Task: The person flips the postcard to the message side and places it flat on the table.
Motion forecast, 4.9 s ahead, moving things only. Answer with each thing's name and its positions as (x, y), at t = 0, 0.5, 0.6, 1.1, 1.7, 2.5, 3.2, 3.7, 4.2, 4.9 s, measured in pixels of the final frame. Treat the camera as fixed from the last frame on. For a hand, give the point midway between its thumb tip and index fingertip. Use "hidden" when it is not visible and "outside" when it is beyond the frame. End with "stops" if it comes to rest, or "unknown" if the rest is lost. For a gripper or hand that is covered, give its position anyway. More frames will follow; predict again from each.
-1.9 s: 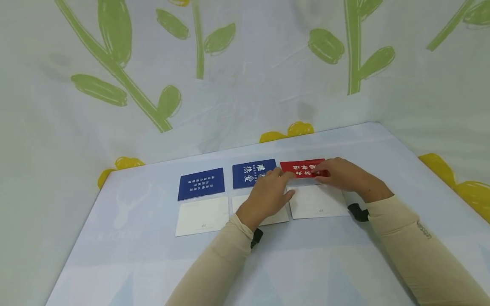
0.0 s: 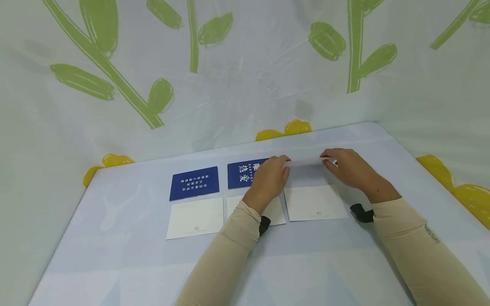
left hand: (289, 165) (285, 160) (284, 158) (282, 154) (282, 150) (295, 168) (299, 183) (298, 186) (298, 183) (251, 177)
right hand: (322, 163) (322, 157) (322, 154) (323, 148) (323, 148) (324, 154) (320, 164) (316, 171) (310, 178) (310, 180)

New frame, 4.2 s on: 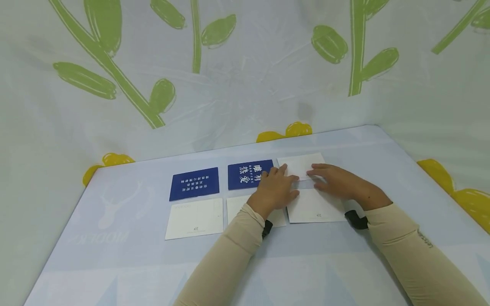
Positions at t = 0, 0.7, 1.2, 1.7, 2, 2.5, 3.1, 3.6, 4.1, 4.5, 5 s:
left hand: (298, 185) (252, 179) (242, 185) (241, 187) (241, 187) (240, 188) (239, 187) (239, 186) (239, 187) (236, 183) (234, 179)
right hand: (310, 180) (310, 182) (304, 180) (275, 180) (263, 179) (261, 183) (262, 185) (264, 186) (264, 183) (264, 180) (263, 178)

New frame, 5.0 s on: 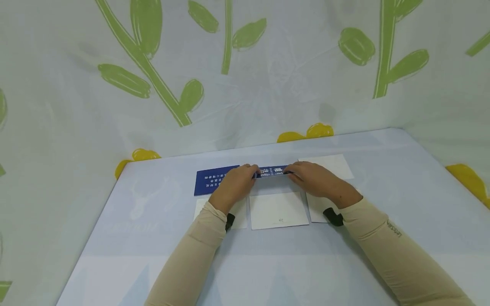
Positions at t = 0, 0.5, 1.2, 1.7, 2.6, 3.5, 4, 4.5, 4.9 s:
left hand: (257, 177) (256, 173) (256, 172) (256, 171) (256, 167) (257, 163) (257, 166) (258, 168) (259, 172)
right hand: (286, 177) (286, 174) (291, 174) (293, 171) (293, 166) (291, 159) (284, 172) (280, 189) (281, 191)

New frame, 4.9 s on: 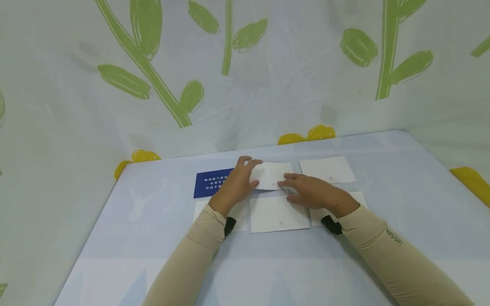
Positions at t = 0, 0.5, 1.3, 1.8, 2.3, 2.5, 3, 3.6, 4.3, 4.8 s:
left hand: (260, 173) (257, 179) (212, 188) (213, 188) (213, 190) (213, 190) (213, 192) (210, 190) (202, 185) (200, 181)
right hand: (282, 193) (283, 193) (264, 187) (232, 188) (227, 191) (227, 192) (228, 192) (228, 189) (227, 182) (227, 177)

